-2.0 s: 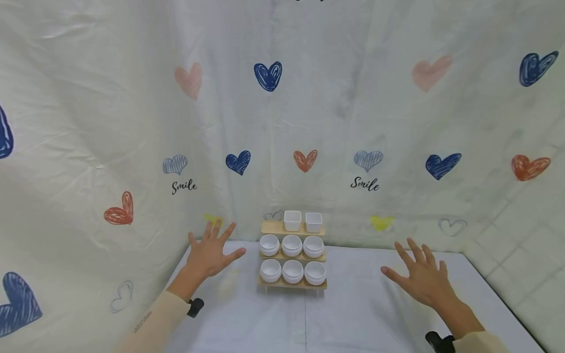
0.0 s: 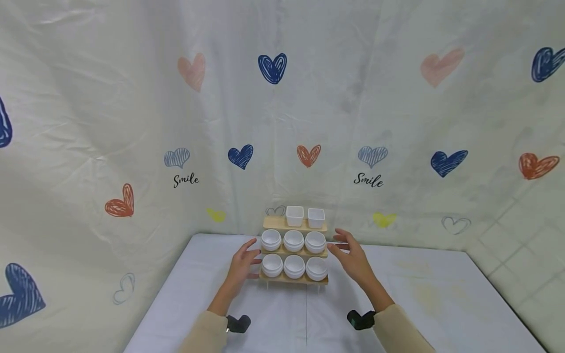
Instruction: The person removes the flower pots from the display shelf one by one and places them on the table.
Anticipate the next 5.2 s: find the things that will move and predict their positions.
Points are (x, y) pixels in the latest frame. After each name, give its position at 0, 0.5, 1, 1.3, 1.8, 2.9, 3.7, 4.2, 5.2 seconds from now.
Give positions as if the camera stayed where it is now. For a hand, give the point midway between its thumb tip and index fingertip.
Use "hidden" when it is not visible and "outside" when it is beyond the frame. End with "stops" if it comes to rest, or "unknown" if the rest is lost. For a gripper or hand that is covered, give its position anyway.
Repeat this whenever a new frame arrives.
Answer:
small white square flower pot: (316, 218) (316, 218) (316, 218) (316, 218) (316, 217) (315, 218) (321, 217) (327, 220) (340, 231)
right hand: (340, 237) (337, 226) (334, 219) (331, 217) (327, 215) (326, 216) (331, 216) (338, 219) (350, 230)

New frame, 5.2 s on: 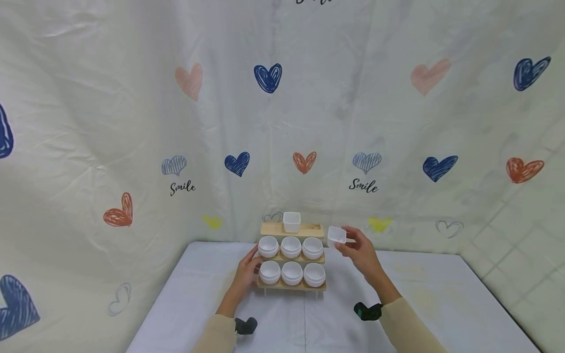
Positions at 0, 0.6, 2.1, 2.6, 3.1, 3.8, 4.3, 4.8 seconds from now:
small white square flower pot: (336, 236) (343, 243) (350, 260) (348, 261) stops
right hand: (346, 235) (353, 243) (361, 261) (358, 262) stops

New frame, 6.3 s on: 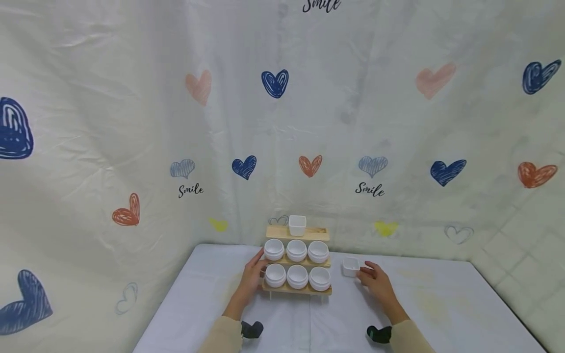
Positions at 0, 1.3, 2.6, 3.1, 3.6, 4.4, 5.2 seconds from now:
right hand: (369, 268) (361, 249) (338, 232) (332, 230) (328, 227) (323, 224) (313, 223)

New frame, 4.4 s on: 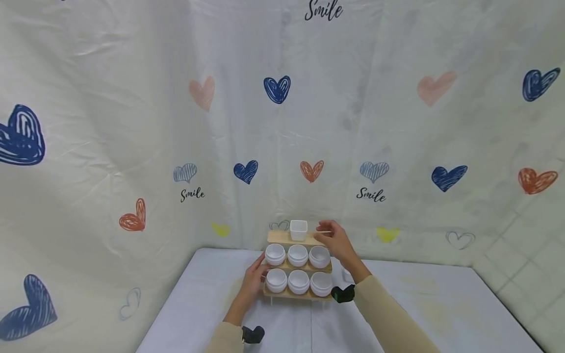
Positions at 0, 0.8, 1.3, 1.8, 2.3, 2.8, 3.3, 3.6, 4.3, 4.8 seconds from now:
small white square flower pot: (298, 230) (298, 230) (299, 230) (298, 230) (298, 230) (302, 229) (306, 227) (308, 228) (316, 229) (324, 231)
right hand: (325, 229) (315, 228) (312, 228) (310, 228) (310, 229) (313, 228) (317, 226) (320, 226) (328, 229) (335, 230)

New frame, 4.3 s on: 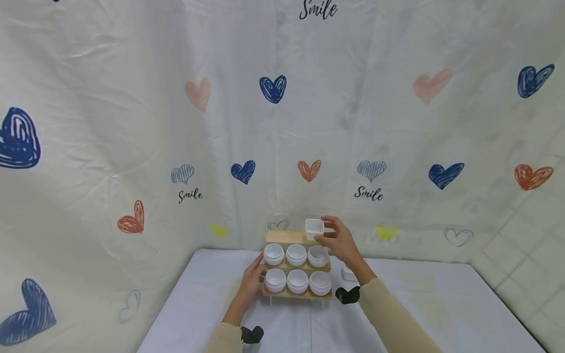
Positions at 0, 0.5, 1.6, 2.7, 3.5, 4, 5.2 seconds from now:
small white square flower pot: (314, 228) (322, 230) (335, 240) (350, 251) (361, 260) (366, 265) (372, 274)
right hand: (326, 228) (334, 229) (347, 238) (361, 250) (373, 260) (378, 265) (384, 274)

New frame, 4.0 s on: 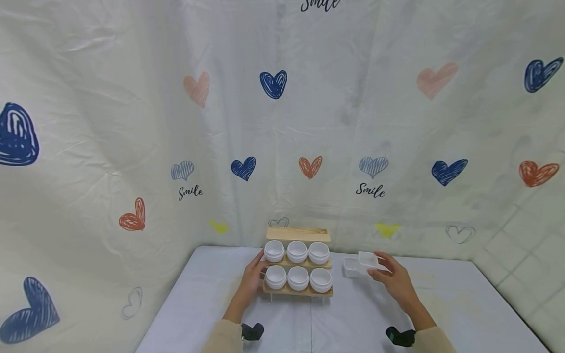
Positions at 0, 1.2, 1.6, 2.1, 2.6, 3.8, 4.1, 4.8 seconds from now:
right hand: (379, 262) (386, 271) (385, 270) (384, 268) (384, 268) (386, 270) (387, 270) (402, 272)

